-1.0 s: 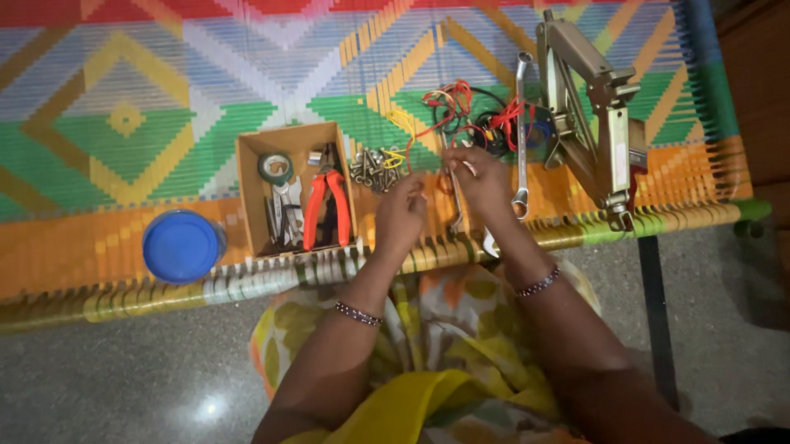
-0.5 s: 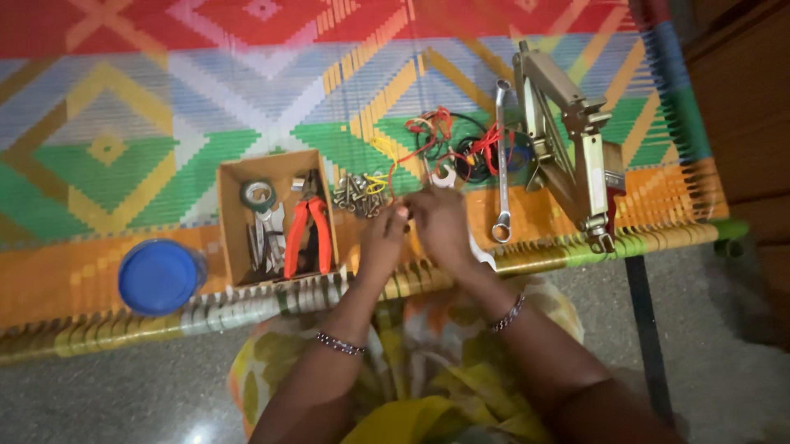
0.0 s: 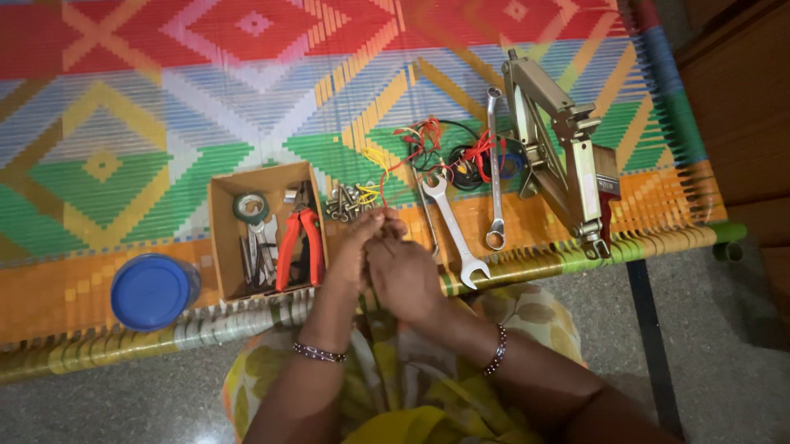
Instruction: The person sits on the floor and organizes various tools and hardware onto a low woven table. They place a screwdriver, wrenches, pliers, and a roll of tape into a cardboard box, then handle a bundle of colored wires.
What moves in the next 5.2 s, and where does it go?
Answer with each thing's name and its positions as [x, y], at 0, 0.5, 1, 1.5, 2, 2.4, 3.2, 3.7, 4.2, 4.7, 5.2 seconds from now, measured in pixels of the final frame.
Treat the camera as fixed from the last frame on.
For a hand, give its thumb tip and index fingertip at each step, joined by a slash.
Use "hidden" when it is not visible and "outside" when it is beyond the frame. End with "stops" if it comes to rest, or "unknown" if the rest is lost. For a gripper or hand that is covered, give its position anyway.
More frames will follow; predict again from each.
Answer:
short thin red wire: [384, 227] [423, 250] [415, 239] [399, 237] [401, 237] [392, 236] [389, 221] [390, 215] [403, 223] [394, 217] [386, 220]
silver open-ended wrench: [454, 231] [454, 231] [454, 231] [454, 231] [454, 221] [440, 202] stops
left hand: [376, 216]/[388, 216] [424, 243]/[434, 242] [429, 252]/[436, 254] [408, 234]/[409, 232] [408, 237]/[405, 226] [401, 235]/[401, 224] [383, 220]/[392, 221] [384, 220]/[389, 208] [399, 227]/[410, 235] [391, 223]/[400, 216] [382, 222]/[387, 206]
right hand: [373, 260]/[373, 255] [443, 178]/[440, 165] [438, 183]/[444, 176] [446, 186]/[448, 183] [462, 163]/[465, 158] [506, 135]/[486, 124] [436, 192]/[434, 190] [402, 236]/[403, 231] [400, 216]/[402, 214] [405, 209]/[405, 207] [394, 211]/[400, 209]

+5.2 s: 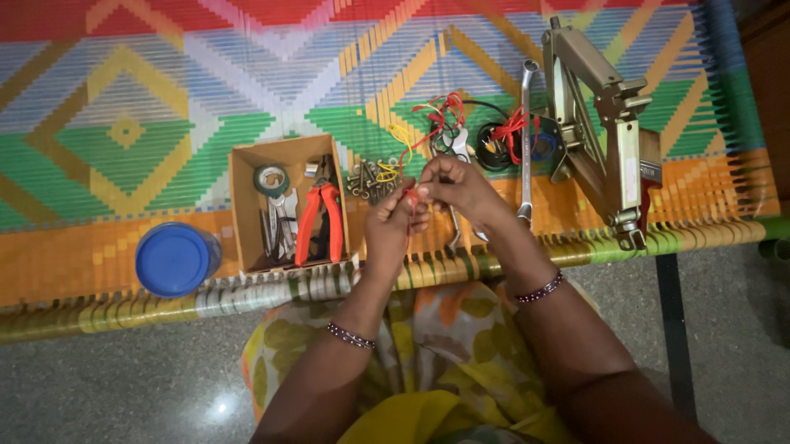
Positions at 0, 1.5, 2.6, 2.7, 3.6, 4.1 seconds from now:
left hand: [408, 200]/[413, 183] [422, 203]/[417, 206] [410, 200]/[417, 206] [409, 199]/[416, 194] [410, 198]/[415, 194] [415, 201]/[418, 180]

